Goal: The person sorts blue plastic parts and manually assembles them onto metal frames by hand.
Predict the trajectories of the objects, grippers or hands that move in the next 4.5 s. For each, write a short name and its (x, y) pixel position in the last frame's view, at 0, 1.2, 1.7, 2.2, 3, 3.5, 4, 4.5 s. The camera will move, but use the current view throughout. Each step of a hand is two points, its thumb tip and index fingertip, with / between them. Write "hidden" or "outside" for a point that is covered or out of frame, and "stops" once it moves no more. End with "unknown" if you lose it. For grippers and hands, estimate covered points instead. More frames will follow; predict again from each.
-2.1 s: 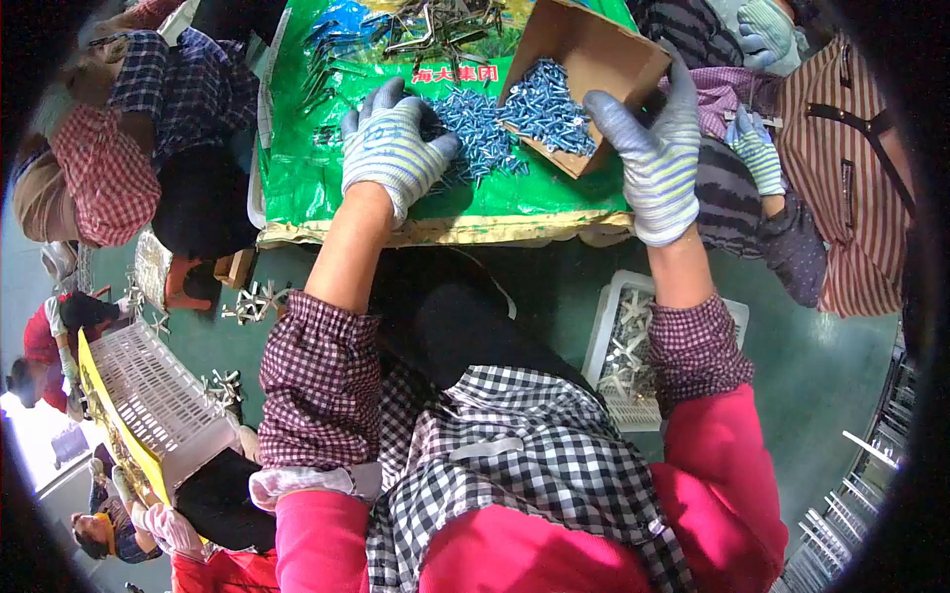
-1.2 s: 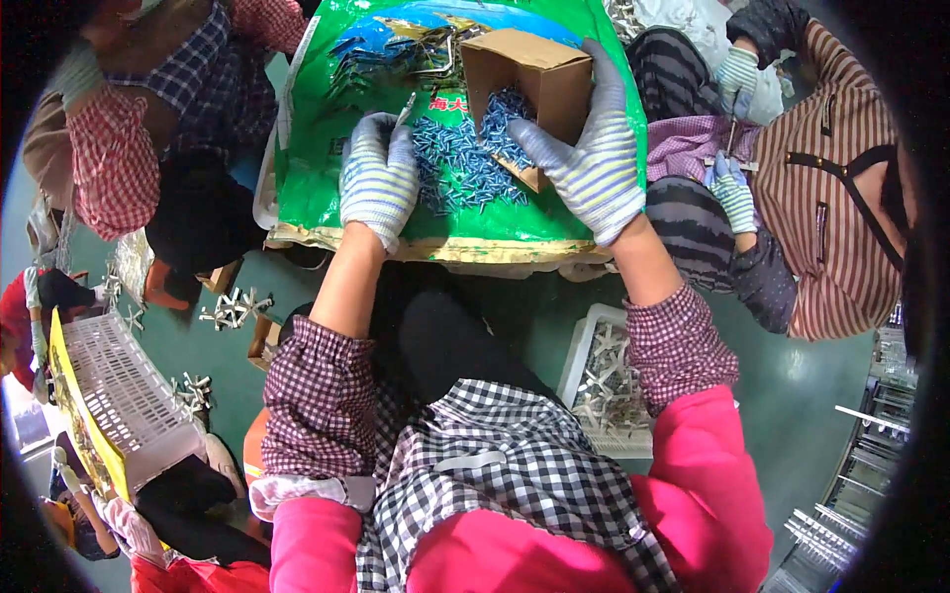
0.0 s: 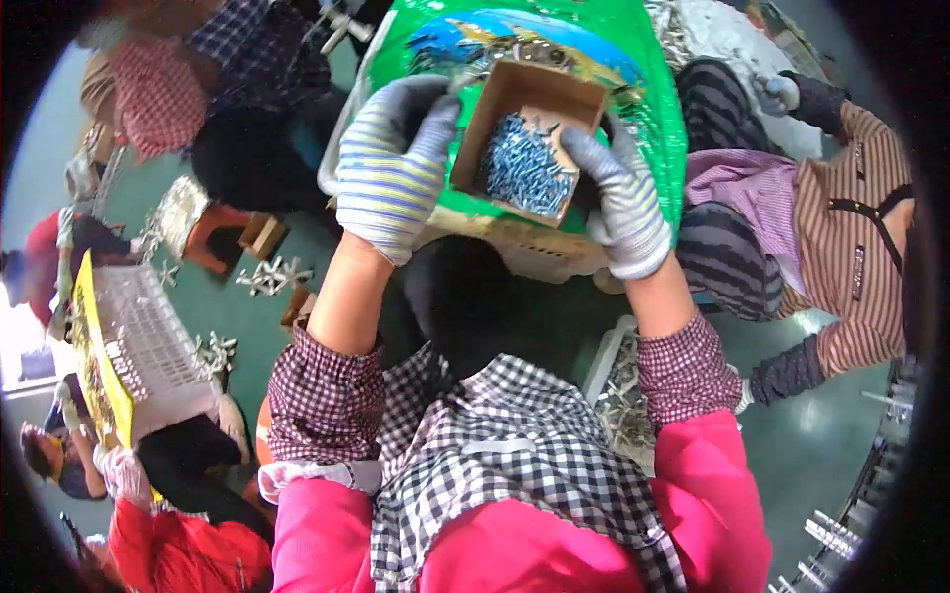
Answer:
small cardboard box of blue screws: (528, 142) (263, 281) (238, 304) (188, 318) stops
left hand: (452, 109)/(452, 88) (271, 306)/(277, 301) (255, 310)/(256, 313) (228, 305)/(232, 298) (399, 267)/(387, 216) (500, 75)/(486, 36) (470, 52)/(467, 30) (456, 82)/(452, 66)
right hand: (572, 134)/(575, 99) (326, 279)/(316, 230) (361, 284)/(352, 248) (353, 299)/(337, 261) unknown

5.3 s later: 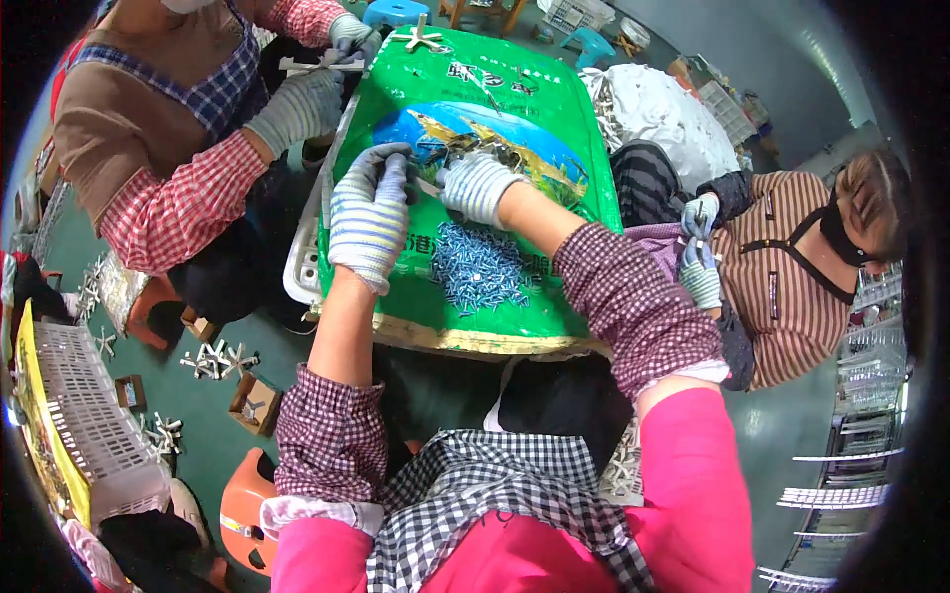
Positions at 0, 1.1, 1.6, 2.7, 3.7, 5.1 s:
small metal strip: (426, 187) hidden hidden hidden (502, 286) (511, 284)
left hand: (400, 158)/(410, 153) (248, 407)/(259, 399) (233, 341)/(232, 316) (504, 261)/(496, 251) (499, 251)/(507, 249) (500, 268)/(503, 242)
right hand: (459, 193)/(454, 187) (433, 368)/(425, 351) (537, 309)/(530, 287) (526, 277)/(525, 270) (533, 260)/(521, 246) (511, 264)/(509, 254)

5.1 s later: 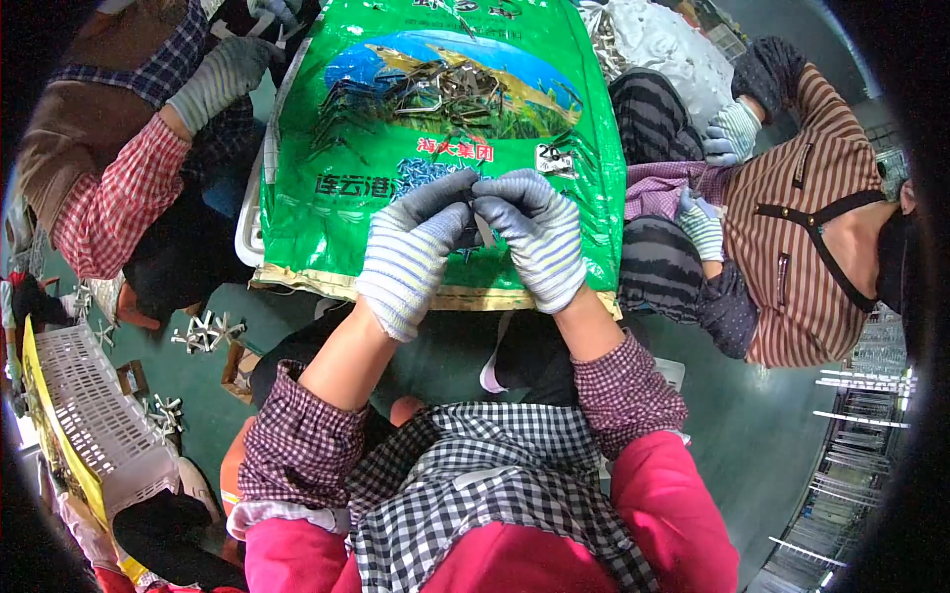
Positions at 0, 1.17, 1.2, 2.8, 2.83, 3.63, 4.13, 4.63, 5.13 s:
small metal strip: (482, 228) (476, 199) (474, 197) hidden hidden hidden hidden hidden hidden
small metal strip: hidden hidden hidden (456, 152) (456, 151) (440, 165) (447, 183) (464, 142) (574, 111)
left hand: (466, 210)/(471, 178) (481, 210)/(466, 174) (482, 210)/(462, 172) (393, 138)/(399, 121) (396, 139)/(401, 120) (430, 164)/(439, 146) (440, 177)/(446, 153) (452, 177)/(461, 152) (376, 144)/(387, 129)
right hand: (480, 204)/(478, 192) (488, 200)/(486, 185) (492, 195)/(489, 184) (465, 140)/(478, 132) (467, 138)/(481, 131) (458, 169)/(448, 156) (446, 176)/(448, 160) (487, 154)/(476, 141) (578, 102)/(578, 93)

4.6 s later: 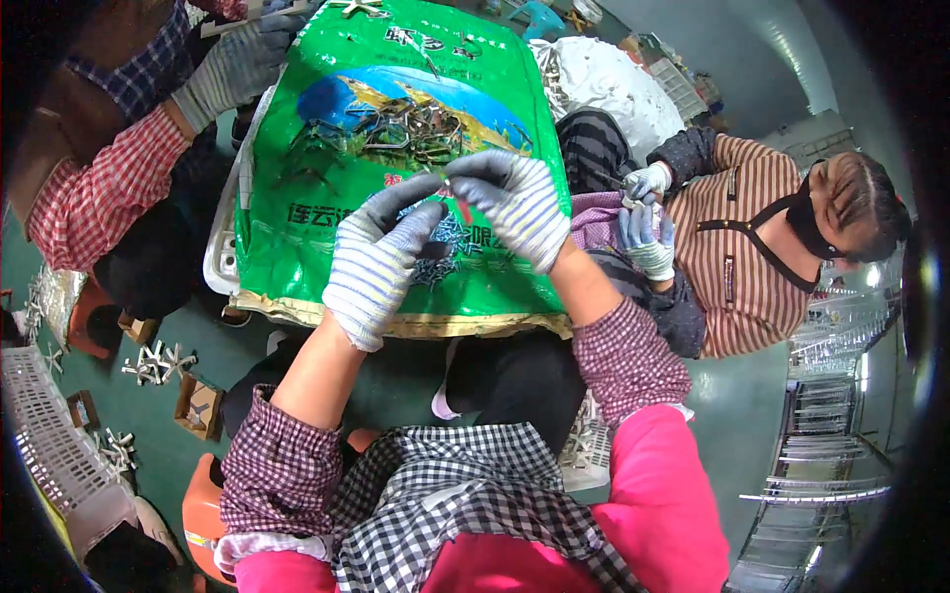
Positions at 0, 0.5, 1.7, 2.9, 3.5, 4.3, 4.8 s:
small metal strip: (441, 175) (527, 150) hidden hidden hidden hidden hidden
small metal strip: hidden hidden (446, 71) (434, 184) (425, 199) (418, 204) (430, 210)
left hand: (433, 206)/(439, 184) (366, 171)/(373, 158) (386, 166)/(396, 155) (395, 182)/(392, 161) (387, 195)/(389, 182) (388, 198)/(390, 189) (394, 207)/(400, 196)
right hand: (459, 187)/(450, 175) (531, 141)/(532, 133) (474, 94)/(479, 86) (487, 256)/(495, 246) (457, 221)/(459, 212) (473, 255)/(477, 243) (476, 225)/(470, 218)

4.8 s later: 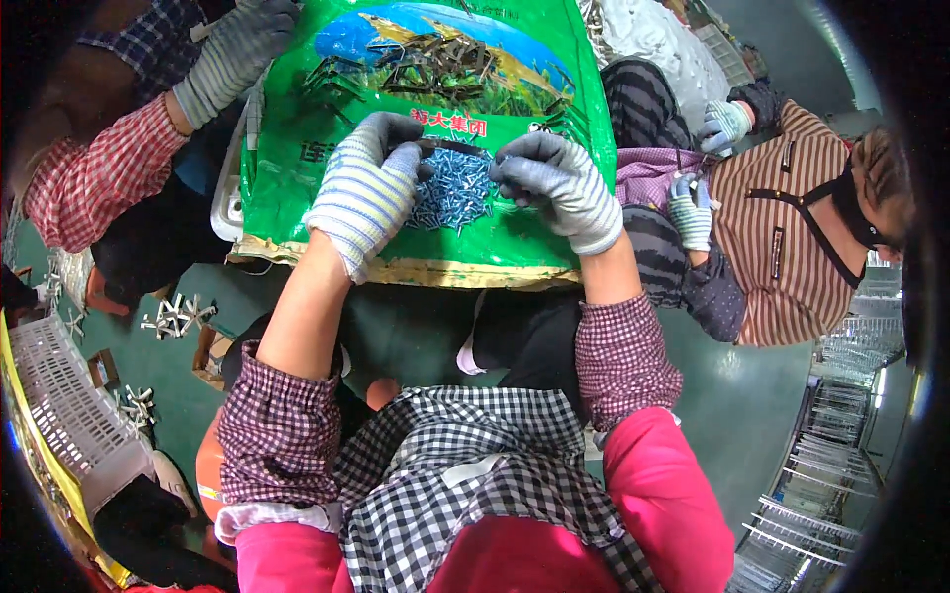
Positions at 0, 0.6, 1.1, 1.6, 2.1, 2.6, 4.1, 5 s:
small metal strip: (453, 147) (461, 158) (446, 155) (444, 155) (434, 143) (448, 144) hidden hidden
left hand: (412, 143)/(419, 132) (419, 155)/(425, 139) (427, 173)/(436, 121) (433, 174)/(436, 109) (432, 159)/(427, 105) (440, 169)/(438, 103) (446, 144)/(427, 66) (484, 148)/(474, 83)
right hand: (506, 164)/(499, 157) (509, 150)/(496, 139) (470, 169)/(464, 148) (454, 170)/(457, 152) (450, 161)/(452, 144) (450, 153)/(455, 136) (354, 38)/(370, 27) (405, 54)/(428, 43)

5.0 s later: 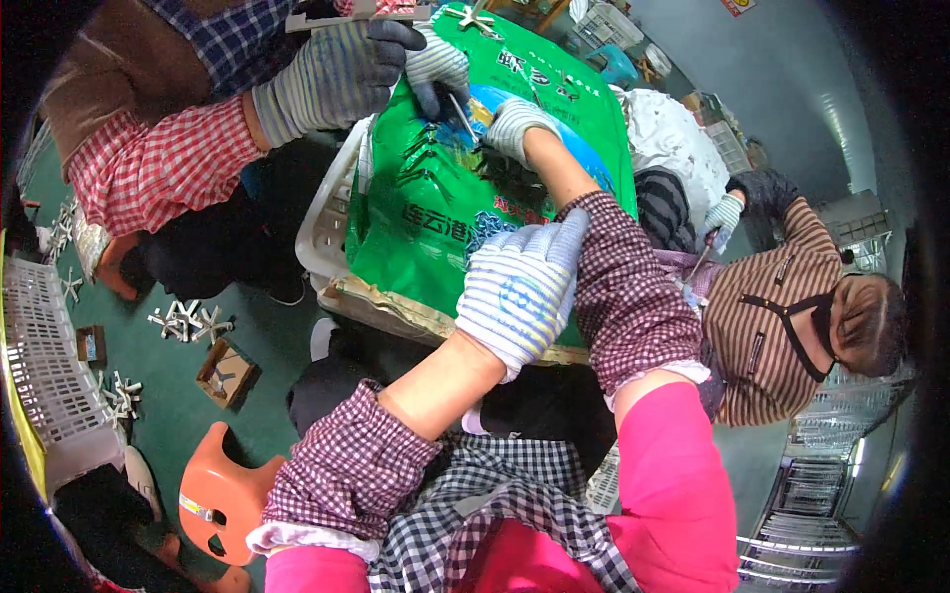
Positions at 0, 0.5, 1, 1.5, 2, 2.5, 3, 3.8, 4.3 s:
small metal strip: hidden (576, 135) (541, 249) (526, 266) (537, 288) (534, 306) (528, 281) (482, 137) hidden
left hand: (571, 268)/(576, 215) (548, 242)/(536, 212) (530, 225)/(533, 206) (520, 252)/(525, 245) (533, 273)/(539, 263) (529, 273)/(535, 259) (527, 280)/(538, 259) (560, 293)/(564, 264) (555, 277)/(558, 251)
right hand: (481, 136)/(500, 128) (571, 154)/(574, 152) (560, 266)/(562, 256) (538, 291)/(543, 285) (548, 289)/(544, 277) (537, 285)/(537, 276) (534, 274)/(543, 257) (508, 143)/(507, 131) (437, 108)/(442, 100)

